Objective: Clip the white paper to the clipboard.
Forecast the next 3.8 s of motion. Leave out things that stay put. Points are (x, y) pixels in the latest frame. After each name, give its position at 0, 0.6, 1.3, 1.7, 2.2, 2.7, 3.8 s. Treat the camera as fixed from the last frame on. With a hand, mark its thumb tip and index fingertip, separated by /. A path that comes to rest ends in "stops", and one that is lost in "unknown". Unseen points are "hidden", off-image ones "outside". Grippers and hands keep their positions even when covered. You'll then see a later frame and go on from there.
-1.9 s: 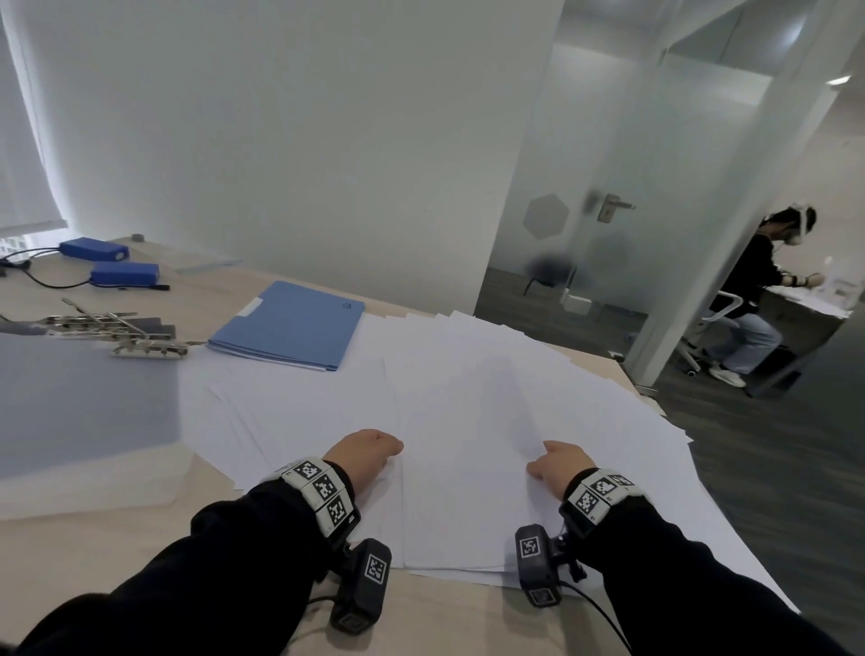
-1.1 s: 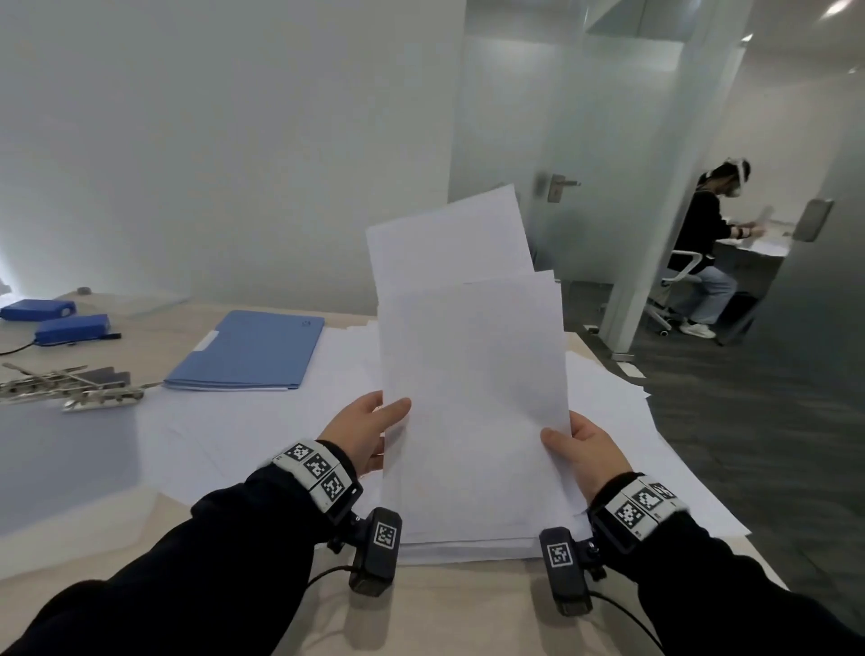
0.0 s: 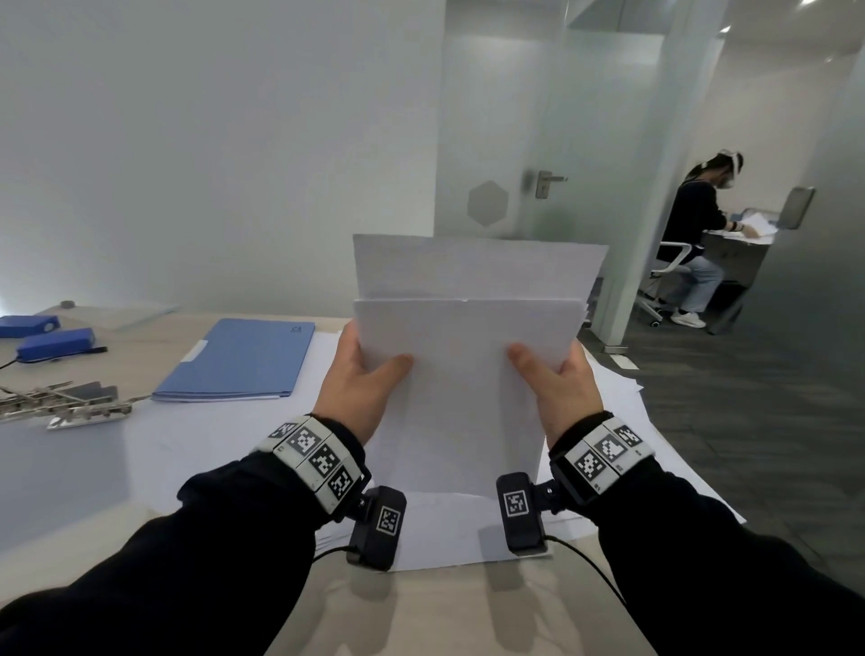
stack of white paper: (462, 385) (457, 391) (454, 396) (372, 422) (375, 429) (375, 431) (427, 441)
left hand: (407, 357)/(392, 321) (402, 385)/(390, 365) (408, 435)/(410, 445) (360, 450)/(350, 458) (358, 453)/(350, 464) (358, 453)/(358, 455) (391, 467)/(375, 471)
right hand: (512, 347)/(526, 328) (511, 379)/(515, 369) (492, 400)/(489, 411) (544, 404)/(538, 417) (505, 394)/(509, 403) (504, 387)/(515, 394) (566, 467)/(566, 478)

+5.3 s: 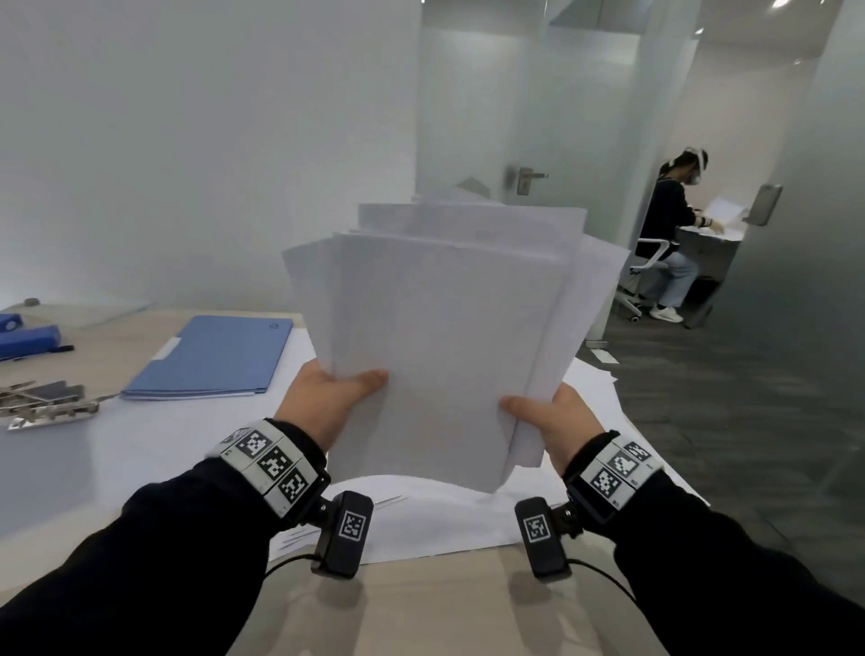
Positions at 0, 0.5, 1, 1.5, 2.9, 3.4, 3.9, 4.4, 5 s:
stack of white paper: (439, 354) (424, 392) (436, 395) (438, 400) (301, 401) (193, 413) (167, 413) (220, 393) (272, 362)
clear clipboard with metal clip: (41, 500) (41, 500) (41, 500) (41, 500) (41, 500) (41, 500) (14, 539) (18, 563) (52, 521)
left hand: (389, 375)/(383, 363) (373, 373)/(354, 353) (394, 396)/(380, 382) (398, 428)/(393, 415) (147, 464)/(159, 467) outside outside outside outside/(39, 506)
right hand: (501, 404)/(498, 384) (493, 388)/(502, 365) (481, 409)/(488, 390) (467, 434)/(469, 421) (327, 425)/(335, 431) (210, 435)/(224, 448) (182, 431)/(226, 432) (228, 410)/(272, 416) (267, 386)/(306, 396)

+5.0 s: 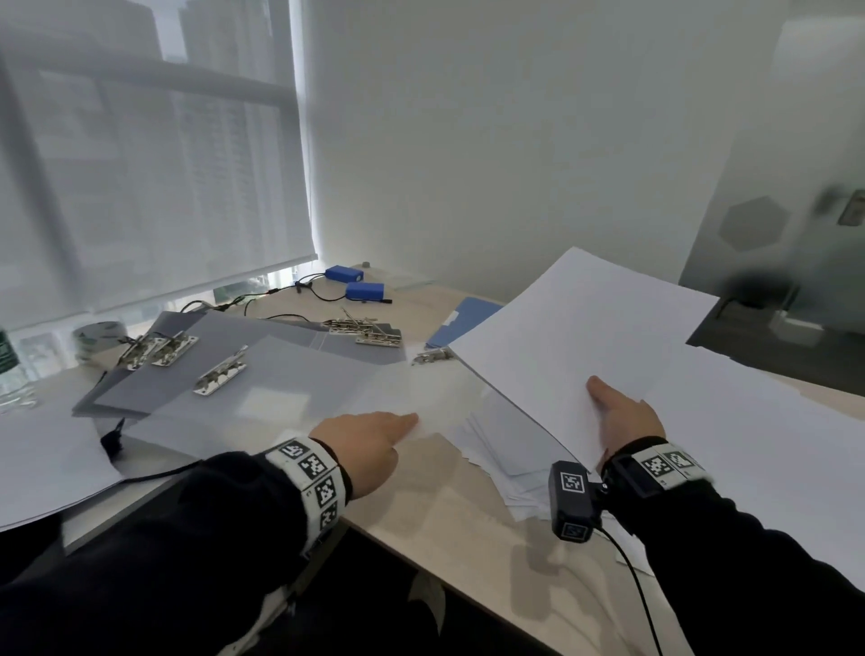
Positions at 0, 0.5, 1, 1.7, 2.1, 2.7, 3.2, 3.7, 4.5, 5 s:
stack of white paper: (581, 352) (640, 415) (614, 487) (565, 480) (548, 469) (538, 482) (535, 485) (532, 487) (530, 475) (531, 468)
clear clipboard with metal clip: (389, 417) (493, 471) (493, 470) (519, 479) (518, 469) (520, 472) (525, 462) stops
clear clipboard with metal clip: (295, 403) (374, 427) (353, 411) stops
left hand: (393, 438)/(419, 404) (567, 541)/(548, 490) (497, 391)/(498, 392) (505, 380)/(500, 380) (481, 405)/(475, 414) (471, 418)/(470, 417) (471, 412)/(469, 409) (465, 417)/(466, 409) (475, 412)/(476, 409) (490, 536)/(486, 461)
right hand: (585, 372)/(594, 391) (671, 433)/(690, 447) (658, 522)/(655, 524) (601, 503)/(602, 503) (586, 490)/(583, 494) (585, 482)/(584, 496) (597, 501)/(595, 502) (590, 487)/(586, 493) (597, 467)/(599, 460) (598, 467)/(602, 457)

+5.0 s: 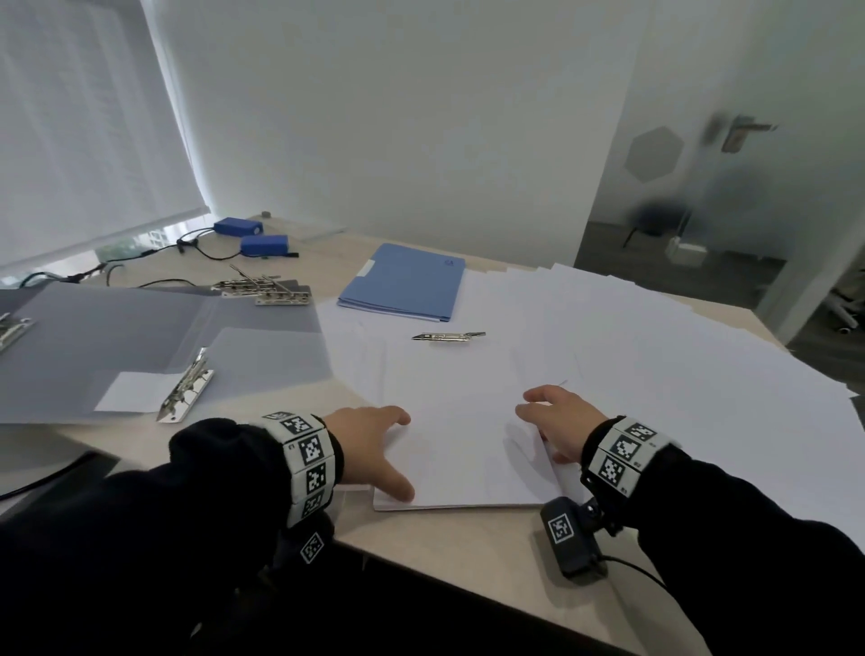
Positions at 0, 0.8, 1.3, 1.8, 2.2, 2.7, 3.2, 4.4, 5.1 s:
left hand: (413, 496)/(408, 418) (403, 515)/(414, 420) (400, 515)/(410, 436) (404, 517)/(408, 433) (403, 513)/(407, 430) (409, 365)/(403, 368) (426, 393)/(423, 364) (426, 392)/(406, 367) (426, 392)/(412, 352)
right hand: (518, 407)/(522, 396) (522, 398)/(525, 390) (542, 382)/(528, 396) (534, 375)/(518, 395) (528, 380)/(518, 397) (508, 350)/(507, 357) (472, 309)/(473, 318) (443, 342)/(408, 320) (445, 342)/(419, 324)

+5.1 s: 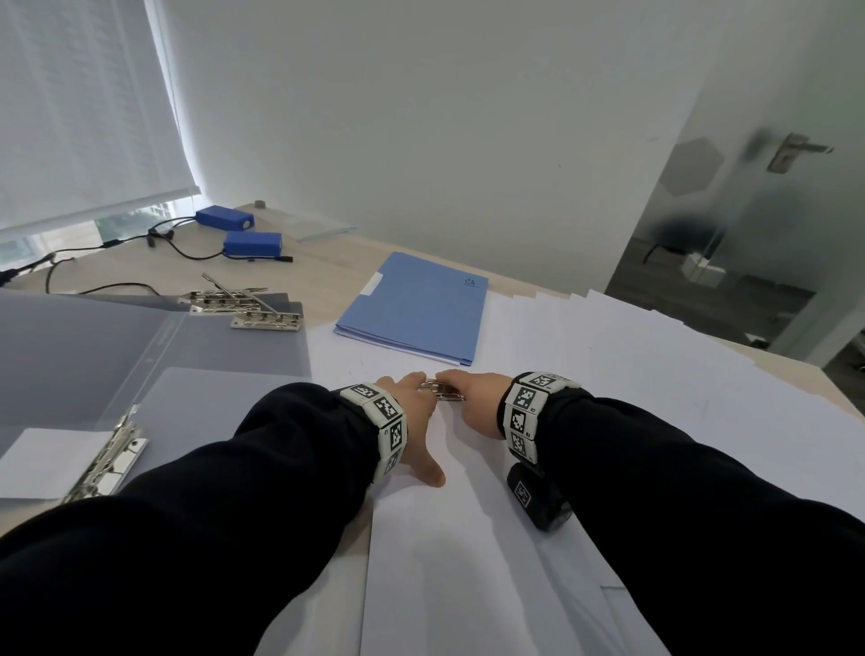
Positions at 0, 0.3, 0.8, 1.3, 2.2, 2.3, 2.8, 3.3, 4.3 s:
left hand: (445, 482)/(426, 412) (445, 481)/(427, 414) (445, 480)/(426, 410) (437, 482)/(419, 426) (864, 575)/(842, 536) outside/(824, 553) outside/(830, 588) (856, 649)/(788, 565) (821, 633)/(754, 542)
right hand: (470, 405)/(437, 373) (472, 404)/(441, 374) (473, 405)/(441, 376) (499, 393)/(484, 364) outside outside outside outside outside

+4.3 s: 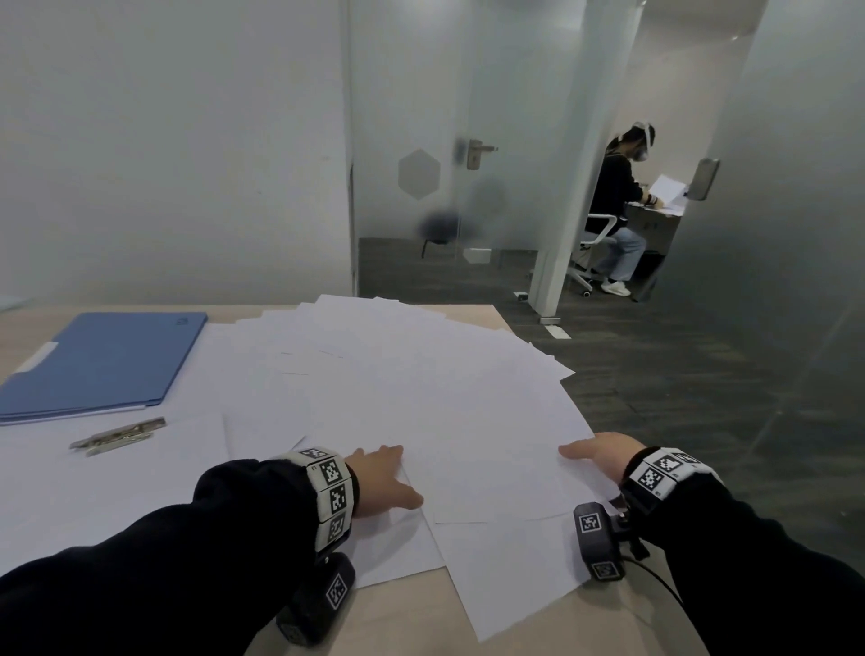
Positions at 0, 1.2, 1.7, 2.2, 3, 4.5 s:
bunch of loose white sheets: (493, 473) (492, 483) (540, 504) (591, 442) (472, 431) (463, 493)
left hand: (418, 493)/(395, 451) (452, 500)/(413, 485) (500, 513)/(474, 471) (460, 415)/(426, 409) (374, 426)/(373, 413) (375, 500)/(364, 477)
right hand: (560, 453)/(567, 457) (571, 488)/(577, 489) (598, 492)/(596, 471) (648, 453)/(640, 436) (537, 433)/(529, 420) (533, 483)/(536, 469)

